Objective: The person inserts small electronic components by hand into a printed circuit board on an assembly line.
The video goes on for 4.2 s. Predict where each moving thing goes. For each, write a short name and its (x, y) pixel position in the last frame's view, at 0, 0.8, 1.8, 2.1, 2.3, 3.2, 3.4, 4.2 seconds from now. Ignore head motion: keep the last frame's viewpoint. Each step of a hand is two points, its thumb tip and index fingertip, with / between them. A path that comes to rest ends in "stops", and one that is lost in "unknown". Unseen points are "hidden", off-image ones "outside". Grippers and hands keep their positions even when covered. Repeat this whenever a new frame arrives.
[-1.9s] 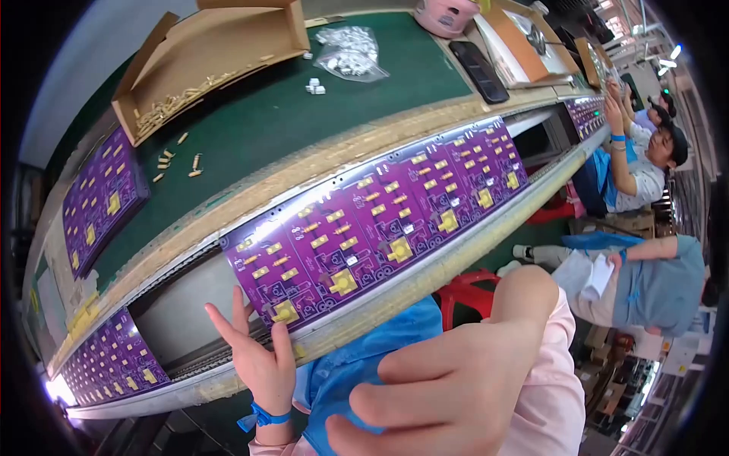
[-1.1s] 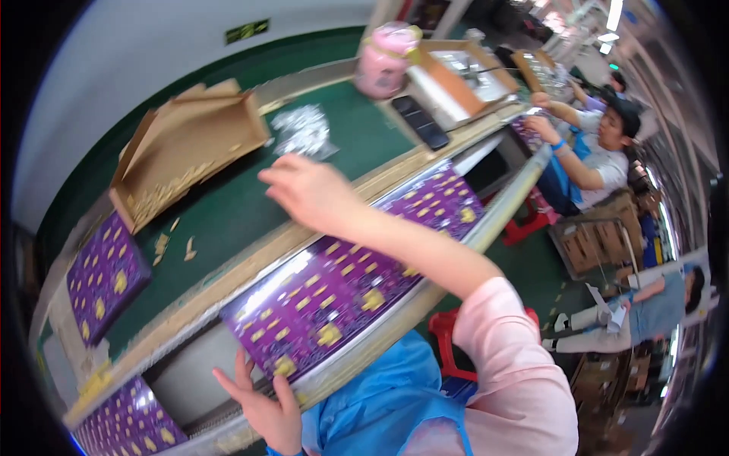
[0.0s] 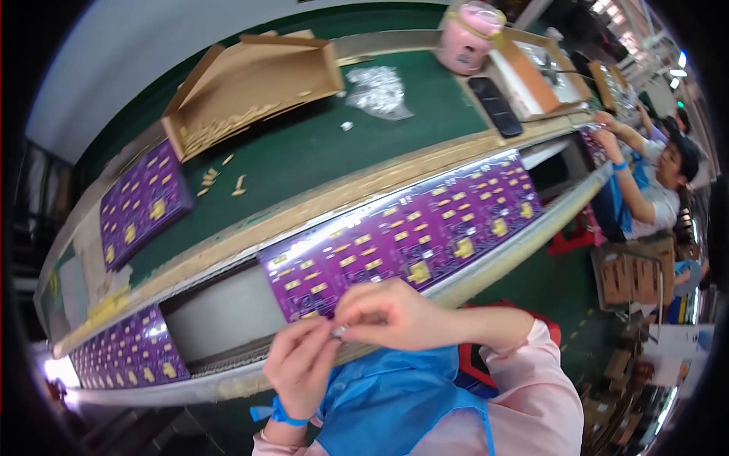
purple circuit board panel: (347, 256) (347, 256) (347, 256) (347, 256) (347, 256) (347, 256) (347, 256) (367, 257)
small white connector: (339, 332) (317, 304) stops
left hand: (328, 341)/(324, 324) (308, 320)/(310, 305) (316, 321)/(311, 302) (357, 360)/(356, 341) (370, 379)/(371, 358) (305, 353)/(301, 342) (273, 348)/(267, 336) (249, 344)/(240, 324)
right hand: (347, 332)/(337, 323) (370, 352)/(367, 344) (370, 351)/(367, 343) (373, 357)/(367, 348) (370, 366)/(365, 360) (390, 118)/(393, 115) (386, 102)/(389, 98) (281, 325)/(258, 292)

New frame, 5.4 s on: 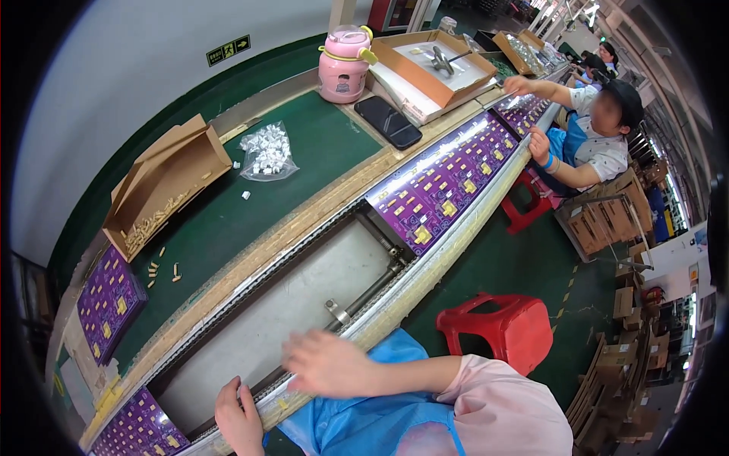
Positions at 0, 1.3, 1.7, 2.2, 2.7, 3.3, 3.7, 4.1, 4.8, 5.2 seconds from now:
purple circuit board panel: (146, 427) (170, 410) (247, 345) (257, 336) (260, 342) (253, 340) (252, 342) stops
purple circuit board panel: (119, 445) (119, 445) (119, 445) (130, 438) (156, 422) (156, 422) (155, 424) (174, 406) stops
purple circuit board panel: hidden hidden hidden hidden (107, 454) (111, 454) (122, 443) (132, 439) stops
small beige resistor: (175, 278) (175, 278) (175, 278) (175, 278) (175, 278) (175, 278) (175, 278) (175, 278) (188, 271) (194, 267)
left hand: (240, 388)/(239, 383) (225, 396)/(186, 389) (166, 414)/(146, 403) (139, 446)/(136, 455) outside (122, 446)/(113, 453) (147, 451)/(139, 448) (166, 428)/(158, 441) (184, 281)/(175, 262) (187, 284)/(189, 263)
right hand: (298, 384)/(294, 354) (298, 391)/(295, 363) (323, 362)/(304, 335) (326, 352)/(312, 321) (331, 355)/(314, 328) (311, 366)/(301, 337) (308, 376)/(294, 340) (317, 378)/(296, 342) (195, 264)/(183, 261) (224, 254)/(216, 250)

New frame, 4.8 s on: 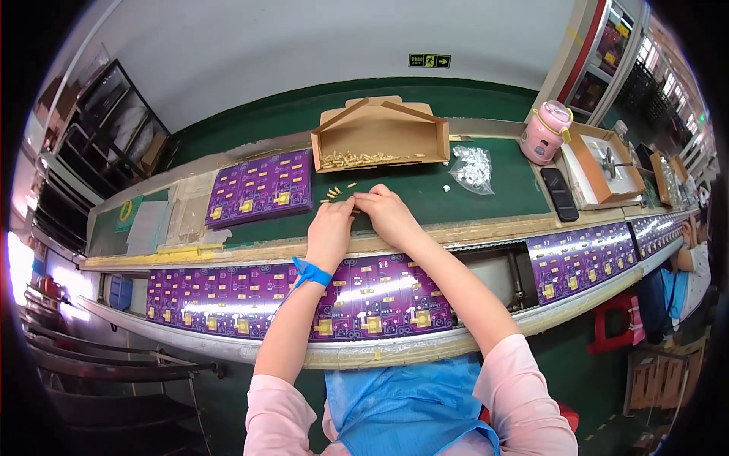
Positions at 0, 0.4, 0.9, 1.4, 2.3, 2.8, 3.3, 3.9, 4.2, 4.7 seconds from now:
small beige resistor: (365, 212) (369, 213) hidden hidden (417, 268) (416, 271) stops
left hand: (350, 218)/(352, 199) (350, 221)/(363, 207) (359, 224)/(362, 217) (385, 248)/(398, 235) (410, 273)/(413, 268) (410, 275)/(414, 270) (412, 281)/(416, 275) (398, 252)/(396, 238) (334, 211)/(337, 193) (334, 216)/(337, 200)
right hand: (367, 211)/(358, 203) (399, 219)/(393, 213) (446, 283)/(441, 278) (444, 286)/(438, 280) (441, 288)/(436, 284) unknown

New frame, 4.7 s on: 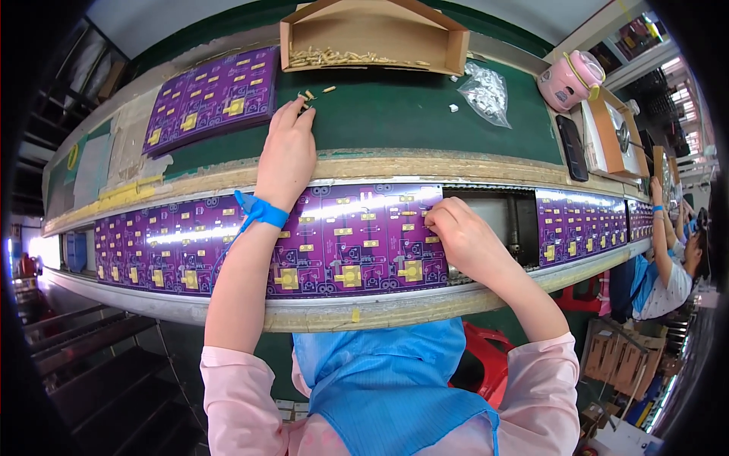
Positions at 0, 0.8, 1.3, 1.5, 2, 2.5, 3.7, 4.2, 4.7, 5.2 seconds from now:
purple circuit board panel: (353, 237) (353, 237) (353, 237) (353, 237) (353, 237) (353, 237) (353, 237) (391, 233) stops
right hand: (438, 230)/(434, 224) (441, 230)/(438, 225) (441, 228)/(437, 224) (441, 229)/(435, 225) (440, 232)/(432, 228) (439, 231)/(432, 224) (359, 274)/(350, 264) (418, 277)/(414, 273) (425, 236)/(424, 233) (416, 229)/(414, 224)

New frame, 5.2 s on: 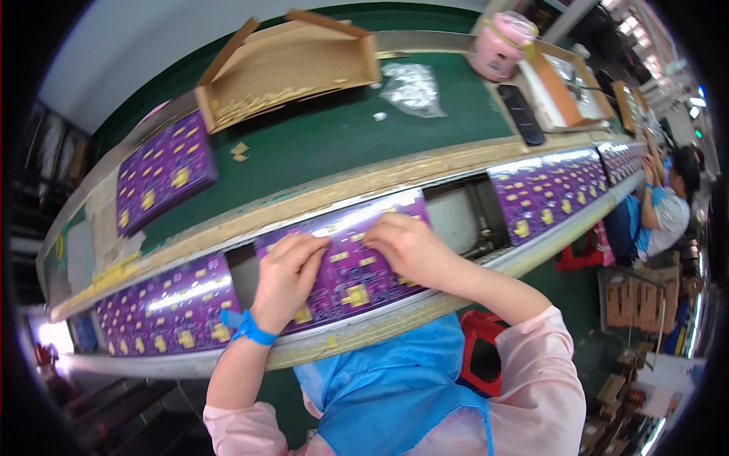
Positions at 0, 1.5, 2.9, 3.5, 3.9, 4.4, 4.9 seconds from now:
right hand: (371, 246)/(368, 241) (366, 254)/(363, 246) (369, 264)/(363, 246) (366, 267)/(361, 245) (365, 266)/(360, 246) (360, 257)/(355, 244) (357, 258)/(355, 246)

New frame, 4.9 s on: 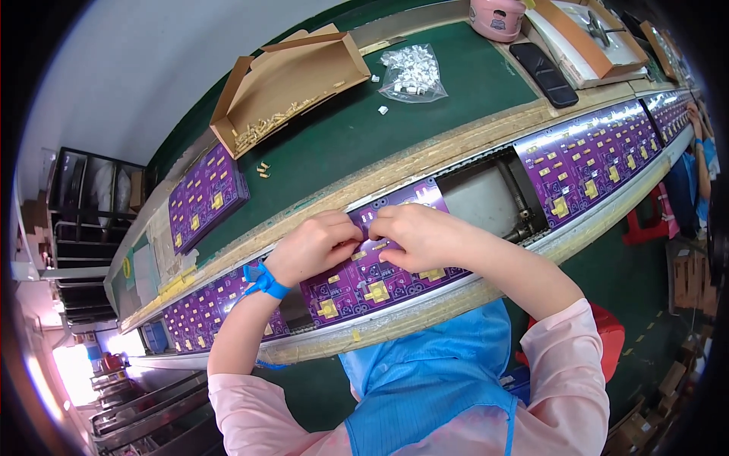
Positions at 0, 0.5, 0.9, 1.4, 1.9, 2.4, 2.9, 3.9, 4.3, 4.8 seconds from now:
left hand: (352, 249)/(356, 242) (298, 207)/(301, 195) (273, 197)/(276, 180) (266, 213)/(266, 203) (310, 262)/(311, 254) (311, 261)/(313, 253) (317, 265)/(320, 256) stops
right hand: (383, 255)/(381, 242) (377, 239)/(376, 235) (283, 171)/(264, 166) (318, 172)/(307, 165) (342, 250)/(336, 248) (343, 252)/(341, 249) (344, 248)/(340, 246) (343, 259)/(338, 256) (343, 262)/(337, 258) (358, 264)/(343, 259)

